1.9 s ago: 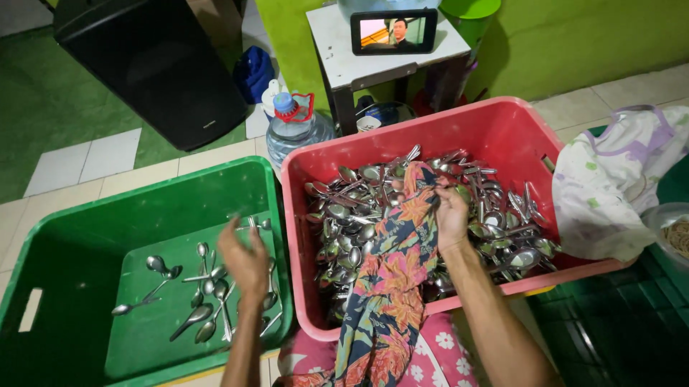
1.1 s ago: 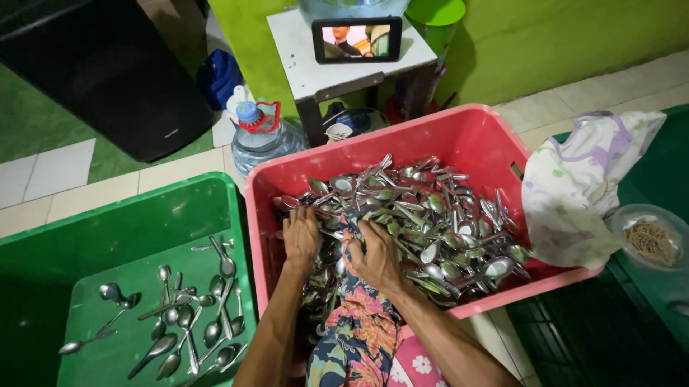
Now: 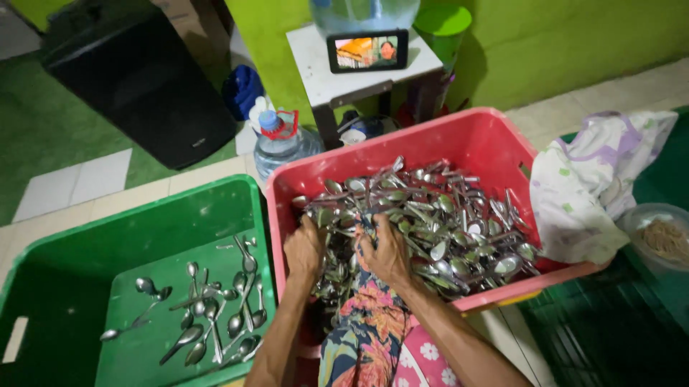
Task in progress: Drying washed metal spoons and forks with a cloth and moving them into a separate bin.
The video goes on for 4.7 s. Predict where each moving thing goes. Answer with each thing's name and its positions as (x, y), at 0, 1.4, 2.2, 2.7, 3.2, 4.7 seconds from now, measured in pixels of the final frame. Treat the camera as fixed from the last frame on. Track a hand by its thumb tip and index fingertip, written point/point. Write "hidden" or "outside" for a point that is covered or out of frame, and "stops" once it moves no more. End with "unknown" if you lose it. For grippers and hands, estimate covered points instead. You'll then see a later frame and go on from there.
dark floral cloth: (369, 317) (363, 329) (365, 327) (364, 330) (365, 325) (364, 313)
bunch of metal spoons: (319, 226) (333, 262) (335, 257) (332, 263) (332, 259) (355, 240)
left hand: (314, 232)/(308, 225) (334, 273)/(334, 274) (333, 270)/(337, 273) (330, 271)/(333, 269) (332, 266)/(333, 264) (350, 276)/(344, 277)
right hand: (366, 238)/(371, 221) (341, 239)/(338, 231) (346, 242)/(339, 231) (343, 243)/(335, 237) (341, 245)/(341, 245) (358, 231)/(357, 240)

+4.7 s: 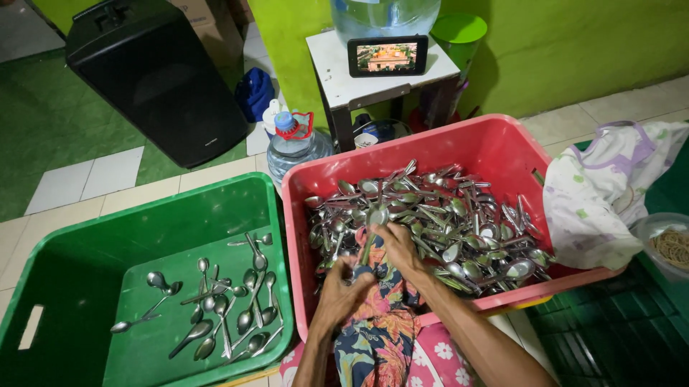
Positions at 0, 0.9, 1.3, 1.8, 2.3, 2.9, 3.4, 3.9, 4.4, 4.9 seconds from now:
dark floral cloth: (377, 310) (376, 324) (375, 325) (376, 323) (378, 312) (376, 325) (380, 319) (375, 321) (374, 310) (375, 327)
bunch of metal spoons: (370, 236) (343, 250) (343, 251) (342, 254) (352, 248) (349, 253) (369, 248) (366, 262) (339, 251) (349, 255)
left hand: (367, 271)/(359, 273) (346, 269)/(349, 269) (350, 269)/(350, 273) (354, 272)/(353, 277) (356, 271)/(357, 276) (355, 267)/(352, 265) (367, 272)/(352, 252) (342, 272)/(343, 230) (340, 268)/(338, 252) (344, 257)/(352, 271)
right hand: (374, 228)/(372, 237) (359, 243)/(355, 236) (358, 248)/(355, 237) (359, 245)/(358, 238) (374, 225)/(380, 223) (353, 248)/(355, 232) (365, 241)/(371, 246) (358, 254)/(363, 260) (374, 235)/(369, 233) (358, 237)/(365, 233)

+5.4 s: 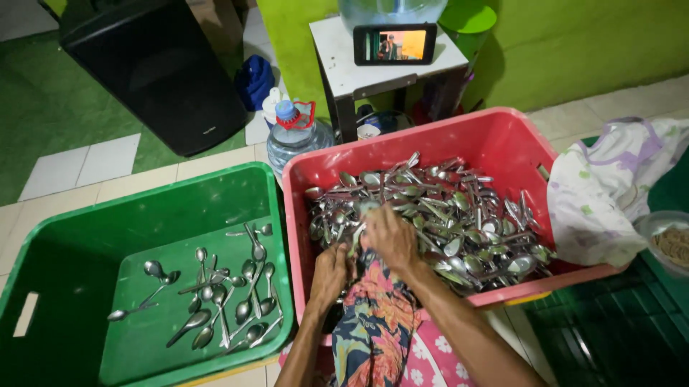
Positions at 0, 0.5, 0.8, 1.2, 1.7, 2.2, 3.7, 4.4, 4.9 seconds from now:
bunch of metal spoons: (353, 243) (347, 243) (347, 242) (338, 237) (341, 244) (335, 241) (347, 246) (359, 239) (357, 239)
left hand: (346, 247)/(359, 262) (344, 259)/(344, 239) (335, 252)/(344, 236) (330, 246)/(336, 236) (333, 237)/(345, 250) (343, 249)/(346, 240) (347, 254)/(354, 263) (356, 255)/(363, 272) (355, 254)/(362, 276)
right hand: (370, 217)/(376, 215) (362, 227)/(358, 218) (367, 226)/(359, 218) (368, 229)/(363, 209) (375, 226)/(375, 215) (355, 242)/(347, 233) (353, 236)/(354, 230) (360, 229)/(368, 212) (358, 229)/(366, 239)

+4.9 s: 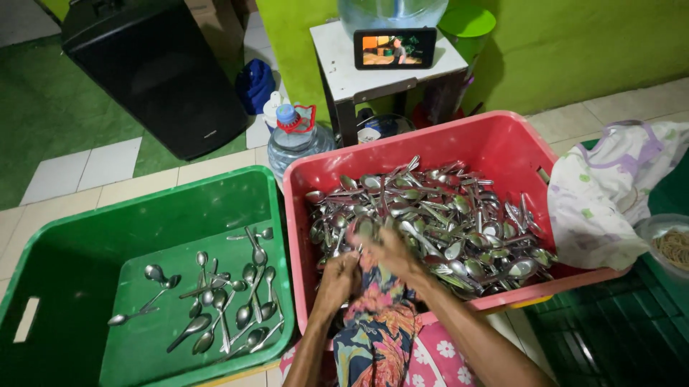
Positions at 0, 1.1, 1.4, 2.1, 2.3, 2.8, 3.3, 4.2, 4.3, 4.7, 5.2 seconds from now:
dark floral cloth: (377, 312) (378, 316) (377, 316) (376, 313) (374, 309) (379, 311) (385, 292) (392, 289) (394, 290) (388, 286) (381, 305)
bunch of metal spoons: (357, 243) (330, 251) (333, 246) (337, 240) (334, 240) (332, 242) (231, 270) hidden hidden hidden hidden
bunch of metal spoons: hidden hidden hidden hidden hidden hidden hidden (353, 204) (353, 206) (346, 190) (338, 201)
left hand: (355, 258)/(363, 281) (317, 233)/(332, 227) (314, 233)/(323, 232) (322, 242)/(330, 241) (319, 236)/(328, 236) (313, 243)/(314, 238) (226, 273)/(215, 275) (376, 210)/(368, 214) (370, 210)/(367, 216) (353, 190)/(347, 191) (346, 201)/(344, 201)
right hand: (359, 234)/(366, 243) (345, 281)/(339, 261) (348, 263)/(355, 261) (359, 244)/(353, 226) (364, 240)/(368, 228) (361, 237)/(372, 234) (414, 206)/(419, 196) (384, 218)/(394, 210) (384, 218)/(394, 213) (398, 206)/(407, 205) (361, 240)/(375, 236)

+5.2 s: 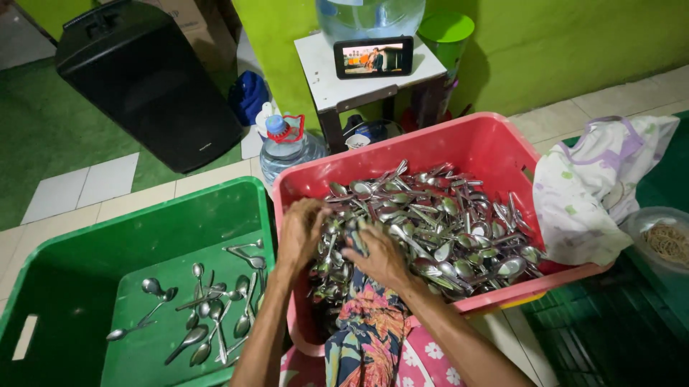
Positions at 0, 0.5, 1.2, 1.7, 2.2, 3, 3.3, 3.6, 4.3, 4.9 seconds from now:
dark floral cloth: (368, 314) (365, 323) (366, 332) (371, 315) (370, 313) (371, 325) (371, 322) (373, 318) (369, 327) (364, 325)
bunch of metal spoons: (321, 213) (308, 231) (344, 257) (352, 249) (350, 254) (358, 254) (356, 251) (358, 251) (342, 254) (334, 251)
left hand: (329, 212)/(327, 212) (322, 240)/(337, 242) (341, 266)/(350, 277) (341, 265)/(354, 273) (347, 270)/(359, 280) (362, 269)/(349, 251) (361, 273)/(358, 272) (362, 274)/(360, 273) (329, 260)/(331, 226) (335, 258)/(338, 265)
right hand: (346, 250)/(360, 246) (342, 251)/(348, 250) (351, 245)/(357, 242) (372, 226)/(370, 225) (355, 238)/(360, 224) (354, 239)/(352, 238) (352, 237)/(361, 229) (357, 231)/(368, 222) (350, 262)/(352, 259) (342, 253)/(346, 244)

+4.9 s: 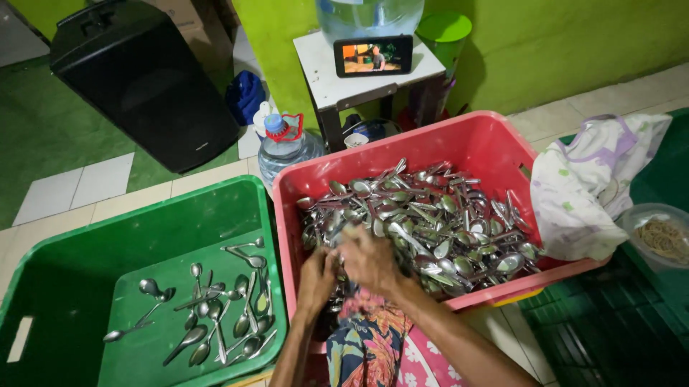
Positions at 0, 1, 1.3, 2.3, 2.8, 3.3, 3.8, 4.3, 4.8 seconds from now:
dark floral cloth: (366, 320) (370, 308) (368, 321) (369, 323) (368, 319) (369, 320) (367, 317) (371, 305) (367, 322)
bunch of metal spoons: (336, 246) (334, 242) (332, 258) (335, 249) (339, 257) (338, 257) (337, 260) (313, 265) (313, 245)
left hand: (337, 253)/(340, 261) (332, 257)/(341, 265) (332, 261)/(337, 255) (340, 263)/(339, 260) (341, 264)/(338, 260) (343, 263)/(338, 261) (338, 265)/(334, 260) (316, 260)/(319, 259) (325, 247)/(332, 250)
right hand: (343, 248)/(348, 239) (361, 232)/(362, 232) (336, 256)/(328, 246) (352, 255)/(351, 251) (352, 254)/(350, 251) (357, 253)/(351, 249) (359, 253)/(351, 245) (364, 234)/(364, 232) (339, 263)/(357, 266)

